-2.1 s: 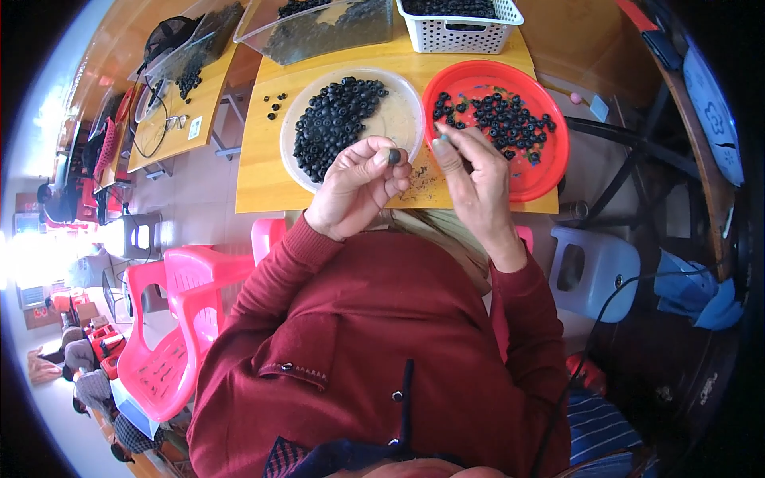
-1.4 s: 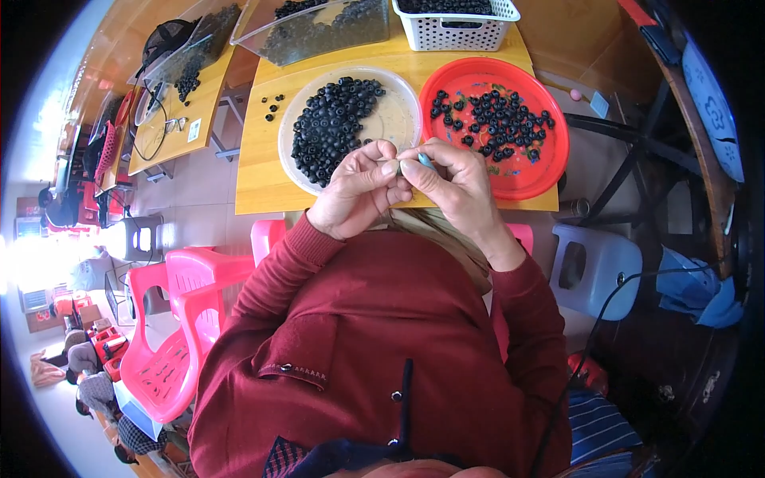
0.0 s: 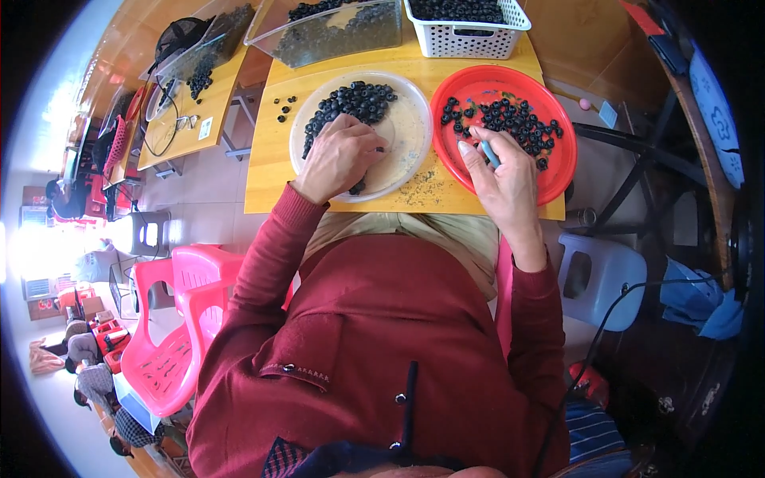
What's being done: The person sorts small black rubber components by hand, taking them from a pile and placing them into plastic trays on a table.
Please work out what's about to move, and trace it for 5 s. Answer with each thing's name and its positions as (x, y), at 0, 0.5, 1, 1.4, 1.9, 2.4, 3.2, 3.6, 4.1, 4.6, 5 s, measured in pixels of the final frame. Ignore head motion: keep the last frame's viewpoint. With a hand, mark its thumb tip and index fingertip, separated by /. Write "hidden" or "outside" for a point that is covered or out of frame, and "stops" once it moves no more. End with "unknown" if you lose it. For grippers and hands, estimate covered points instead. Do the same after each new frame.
small blue-handled trimming knife: (490, 153) (480, 156) (462, 166) (459, 167) (436, 171) (427, 176) (441, 168) (444, 177) (499, 152) (491, 155) (475, 156)
small black rubber component: (380, 149) (389, 151) (395, 147) (395, 147) (400, 154) (405, 163) (406, 168) (414, 174) hidden hidden hidden
left hand: (377, 155)/(379, 146) (387, 159)/(383, 149) (396, 158)/(398, 143) (397, 157)/(397, 139) (400, 164)/(392, 146) (404, 171)/(391, 145) (403, 179)/(387, 158) (410, 184)/(398, 165) (380, 141)/(376, 123) (383, 123)/(382, 115) (395, 136)/(397, 126)
right hand: (463, 145)/(474, 131) (457, 149)/(466, 136) (437, 161)/(441, 150) (432, 162)/(437, 148) (420, 169)/(423, 153) (414, 176)/(417, 161) (422, 163)/(422, 160) (415, 173)/(419, 175) (474, 141)/(489, 126) (467, 144)/(478, 132) (452, 152)/(464, 135)

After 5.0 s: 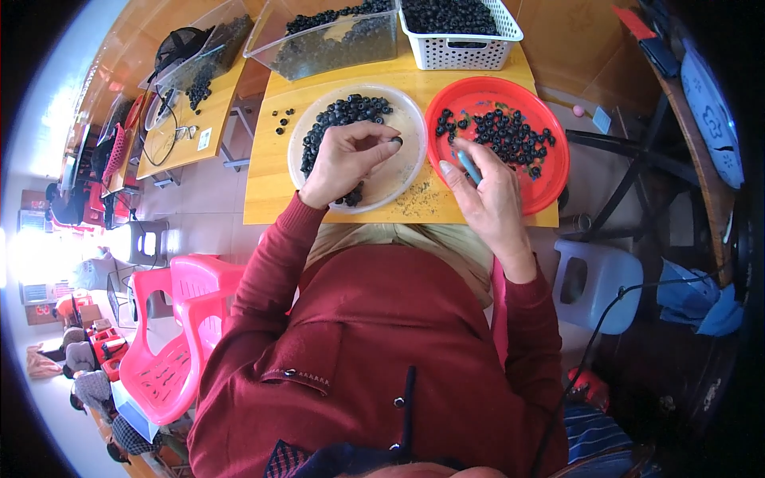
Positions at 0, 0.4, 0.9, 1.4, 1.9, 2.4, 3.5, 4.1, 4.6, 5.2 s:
small blue-handled trimming knife: (469, 166) (427, 171) (422, 178) (416, 180) (417, 180) (418, 180) (438, 181) (496, 157) (489, 164) (480, 168)
small black rubber component: (397, 141) (396, 156) (399, 163) (396, 165) (396, 169) (396, 168) (402, 184) hidden hidden hidden
left hand: (391, 148)/(393, 138) (381, 156)/(388, 144) (381, 163)/(389, 152) (380, 163)/(392, 153) (378, 166)/(392, 156) (379, 166)/(393, 157) (389, 180)/(390, 171) (387, 160)/(382, 145) (370, 146)/(372, 137) (380, 147)/(382, 140)
right hand: (447, 163)/(458, 146) (421, 172)/(421, 157) (413, 181)/(414, 162) (411, 188)/(410, 165) unknown

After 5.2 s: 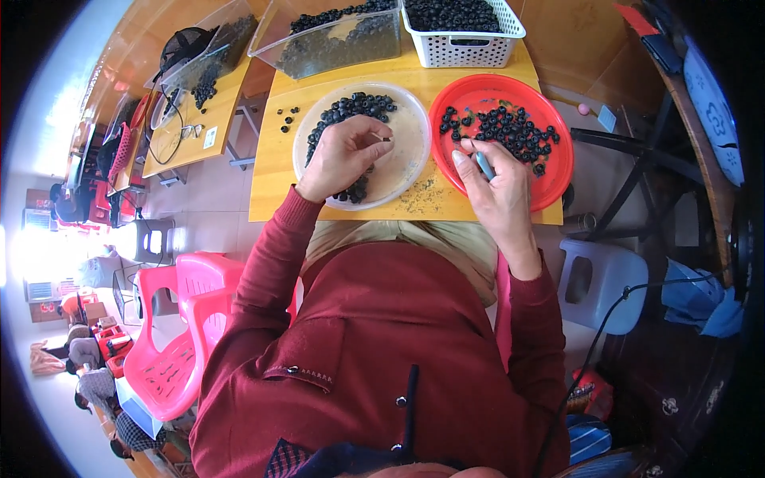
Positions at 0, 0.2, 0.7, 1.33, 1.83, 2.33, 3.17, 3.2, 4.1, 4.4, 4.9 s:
small blue-handled trimming knife: (484, 165) (474, 168) (459, 173) (428, 171) (423, 176) (425, 168) (430, 175) (432, 175) (489, 160) (484, 165) (474, 169)
small black rubber component: (387, 140) (389, 137) (389, 145) (401, 158) (403, 162) (400, 170) (410, 186) (412, 187) hidden hidden hidden
small black rubber component: hidden hidden hidden hidden hidden hidden hidden hidden hidden (375, 164) (390, 161)
left hand: (385, 145)/(387, 138) (384, 141)/(386, 135) (379, 149)/(384, 137) (384, 156)/(394, 150) (384, 160)/(396, 155) (384, 168)/(396, 161) (397, 183)/(400, 174) (398, 183)/(401, 174) (368, 169)/(370, 156) (370, 171)/(374, 160) (385, 173)/(389, 160)
right hand: (459, 155)/(467, 145) (449, 159)/(456, 150) (436, 167)/(441, 157) (422, 173)/(424, 157) (415, 180)/(418, 162) (426, 170)/(427, 156) (413, 184)/(406, 177) (413, 185)/(407, 180) (460, 154)/(472, 137) (455, 158)/(467, 145) (447, 164)/(456, 156)

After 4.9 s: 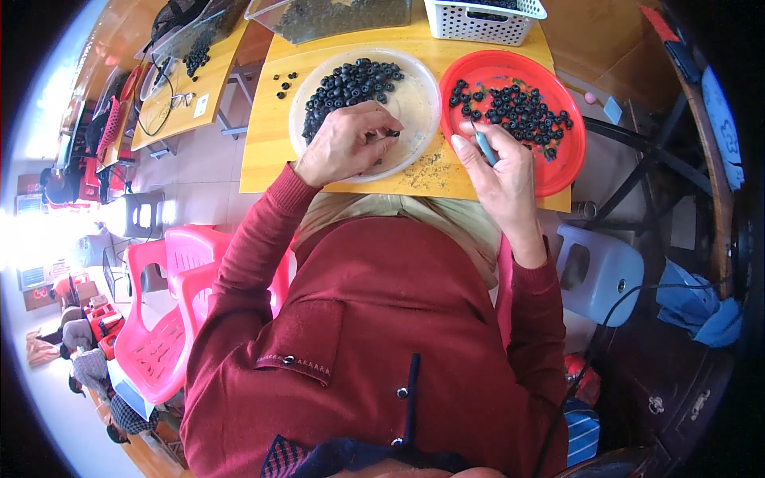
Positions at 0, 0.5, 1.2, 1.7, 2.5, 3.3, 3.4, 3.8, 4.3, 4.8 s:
small blue-handled trimming knife: (485, 147) (467, 152) (428, 155) (426, 157) (449, 142) (439, 170) (440, 170) (447, 176) (515, 141) (507, 144)
small black rubber component: (393, 133) (388, 123) (403, 140) (403, 145) (408, 172) (400, 150) (404, 153) (413, 165) hidden hidden
left hand: (387, 144)/(393, 132) (377, 129)/(384, 114) (385, 141)/(397, 126) (385, 145)/(399, 131) (388, 171)/(400, 162) (383, 148)/(392, 140) (386, 149)/(395, 142) (398, 162)/(401, 155) (381, 121)/(378, 110) (383, 117)/(385, 109)
right hand: (457, 140)/(466, 131) (440, 147)/(446, 136) (416, 157)/(416, 136) (416, 160)/(418, 142) (436, 150)/(434, 134) (409, 172)/(413, 145) (408, 170)/(412, 144) (410, 180)/(410, 158) (488, 125)/(501, 111) (481, 130)/(490, 116)

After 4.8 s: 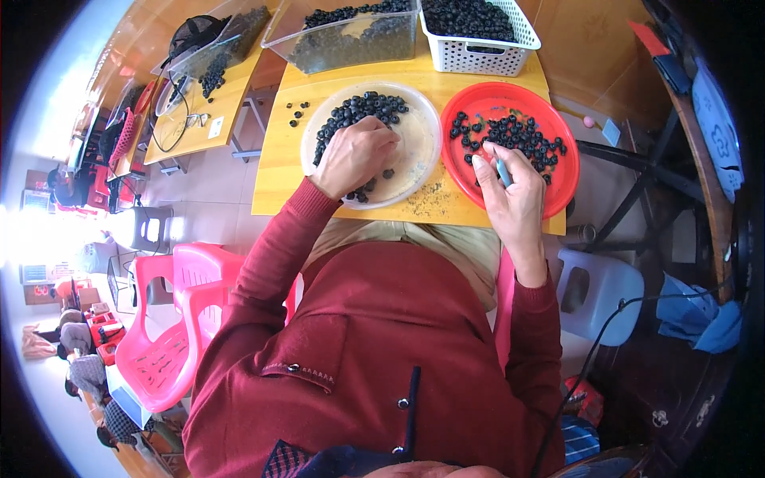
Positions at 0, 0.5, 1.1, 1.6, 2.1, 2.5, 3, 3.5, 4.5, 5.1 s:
small blue-handled trimming knife: (503, 172) (497, 172) (450, 181) (432, 185) (451, 166) (440, 175) (445, 183) (482, 177) (493, 174) (464, 183)
small black rubber component: hidden (395, 145) (404, 159) (409, 168) (409, 186) (408, 178) (417, 193) hidden hidden hidden
left hand: (389, 147)/(391, 140) (398, 152)/(397, 140) (393, 163)/(396, 152) (396, 170)/(402, 160) (397, 188)/(403, 178) (395, 178)/(402, 168) (405, 191)/(408, 179) (402, 183)/(401, 167) (391, 179)/(393, 166) (387, 173)/(390, 159)
right hand: (479, 159)/(487, 146) (473, 161)/(482, 149) (435, 179)/(441, 162) (424, 188)/(427, 171) (442, 171)/(442, 157) (431, 183)/(431, 167) (424, 190)/(417, 182) (455, 171)/(464, 154) (467, 164)/(475, 154) (442, 181)/(448, 167)

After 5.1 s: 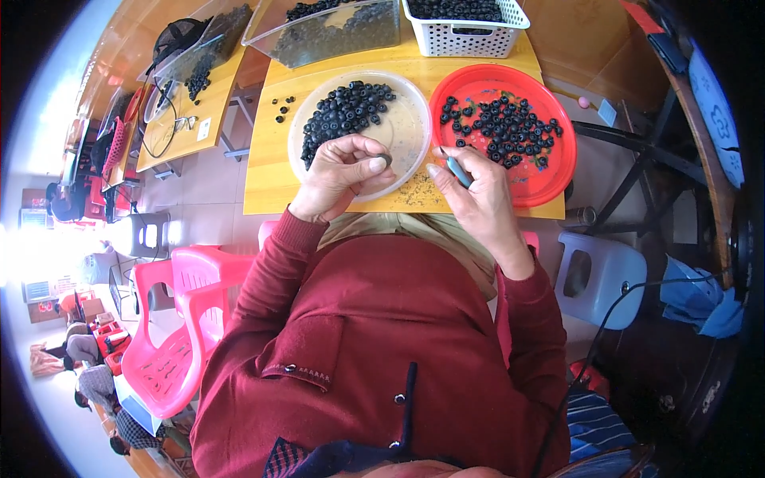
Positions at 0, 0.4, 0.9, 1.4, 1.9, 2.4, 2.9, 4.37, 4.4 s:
small blue-handled trimming knife: (457, 170) (437, 179) (415, 181) (416, 180) (439, 152) (430, 177) (467, 171) (460, 167) (458, 169)
small black rubber component: (384, 160) (390, 162) (390, 160) (391, 163) (397, 183) (395, 169) hidden hidden hidden
left hand: (376, 164)/(378, 149) (377, 163)/(383, 152) (373, 159)/(382, 152) (374, 162)/(385, 153) (383, 176)/(390, 171) (376, 168)/(389, 160) (391, 170)/(393, 157) (384, 138)/(388, 144) (385, 139)/(390, 144)
right hand: (433, 168)/(439, 154) (417, 178)/(422, 160) (405, 183)/(406, 165) (405, 184)/(405, 162) (428, 160)/(428, 147) (410, 182)/(413, 158) (438, 164)/(446, 141) (438, 161)/(446, 146) (433, 163)/(442, 147)

